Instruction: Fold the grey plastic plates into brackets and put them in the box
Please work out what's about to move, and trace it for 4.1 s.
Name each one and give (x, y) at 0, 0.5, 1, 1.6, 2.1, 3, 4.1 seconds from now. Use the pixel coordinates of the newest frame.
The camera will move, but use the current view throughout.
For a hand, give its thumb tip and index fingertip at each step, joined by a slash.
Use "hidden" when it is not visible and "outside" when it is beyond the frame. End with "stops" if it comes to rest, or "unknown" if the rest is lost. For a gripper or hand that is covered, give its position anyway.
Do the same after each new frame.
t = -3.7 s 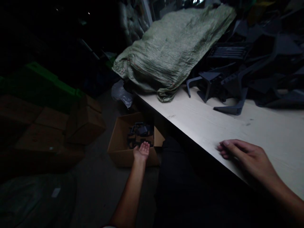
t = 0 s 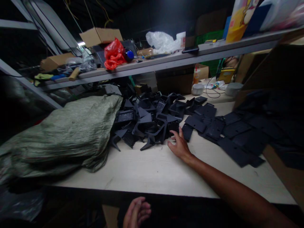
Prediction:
grey ribbed plastic bracket: (173, 127) (173, 127) (173, 127) (168, 152) (186, 166) (173, 162) (148, 205)
grey ribbed plastic bracket: hidden hidden hidden (152, 148) (139, 149) stops
right hand: (169, 142)/(170, 132) (177, 143)/(177, 137) (175, 131)/(178, 130) (170, 157)/(175, 160) (189, 159)/(189, 163) (170, 151)/(173, 155) (195, 130)/(194, 122)

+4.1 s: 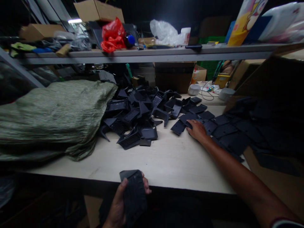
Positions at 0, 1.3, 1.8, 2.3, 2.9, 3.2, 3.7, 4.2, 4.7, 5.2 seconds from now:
grey ribbed plastic bracket: (134, 193) (129, 194) (123, 187) (119, 192) (120, 195) (121, 194) hidden hidden hidden (117, 190)
grey plastic plate with keyhole: (189, 120) (164, 157) (128, 185) (125, 190) (126, 201) (125, 200) (128, 201) (135, 192) (121, 179) (115, 214)
left hand: (126, 177)/(142, 176) (105, 180)/(128, 171) (110, 175)/(130, 166) (115, 174)/(129, 167) (113, 171)/(117, 176) (117, 169)/(122, 175) (128, 178)/(123, 195) (128, 182)/(131, 188) (116, 182)/(119, 183) (116, 174)/(126, 173)
right hand: (187, 127)/(187, 120) (167, 165)/(166, 153) (132, 201)/(132, 178) (131, 195)/(132, 173) (124, 201)/(128, 197) (127, 202)/(132, 196) (134, 187)/(138, 188) (133, 173)/(145, 180) (132, 173)/(136, 183) (128, 213)/(134, 213)

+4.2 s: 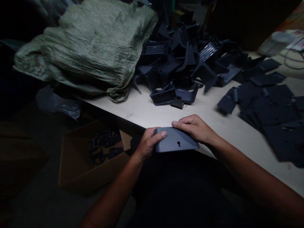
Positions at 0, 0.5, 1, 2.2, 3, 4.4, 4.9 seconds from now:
grey ribbed plastic bracket: hidden hidden (154, 133) (175, 146) hidden (177, 162) (161, 159)
grey plastic plate with keyhole: (175, 140) (162, 124) (156, 148) (181, 157) (204, 174) (183, 172) (172, 169)
left hand: (164, 130)/(164, 136) (153, 125)/(154, 128) (152, 119)/(160, 122) (173, 132)/(175, 132) (185, 150)/(182, 152) (178, 149)/(180, 145) (157, 141)/(163, 141)
right hand: (171, 123)/(179, 134) (172, 123)/(170, 133) (161, 152)/(165, 154) (181, 159)/(179, 158) (218, 170)/(213, 174) (185, 178)/(178, 170) (172, 151)/(166, 156)

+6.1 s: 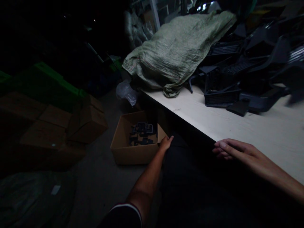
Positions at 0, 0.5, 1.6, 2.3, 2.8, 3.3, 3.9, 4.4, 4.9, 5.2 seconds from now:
grey ribbed plastic bracket: (222, 96) (222, 96) (222, 96) (214, 99) (194, 103) (185, 119) (190, 128) (191, 135) (192, 141) (208, 147)
grey ribbed plastic bracket: (257, 101) (257, 101) (260, 102) (267, 112) (242, 108) stops
grey plastic plate with keyhole: outside outside outside outside outside outside outside outside (295, 144) (286, 137)
left hand: (173, 137)/(171, 139) (176, 140)/(172, 144) (192, 156)/(184, 157) (213, 108)/(210, 92) (197, 96)/(192, 103) (180, 107)/(189, 107) (190, 123)/(194, 122) unknown
right hand: (220, 143)/(213, 146) (220, 154)/(217, 159) (289, 78)/(285, 94) outside/(292, 118) (270, 125)/(265, 128) (246, 129)/(245, 115) outside outside outside (287, 150)/(298, 137)

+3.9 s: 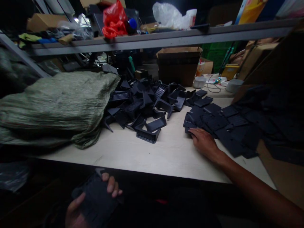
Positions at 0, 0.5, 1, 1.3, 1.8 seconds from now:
grey ribbed plastic bracket: (96, 198) (107, 199) (115, 200) (130, 194) (124, 190)
grey plastic plate with keyhole: (190, 128) (194, 129) (178, 145) (174, 143) (142, 179)
right hand: (194, 135)/(188, 131) (201, 130)/(203, 127) (189, 145)/(195, 147) (177, 152)/(177, 140) (141, 198)/(139, 173)

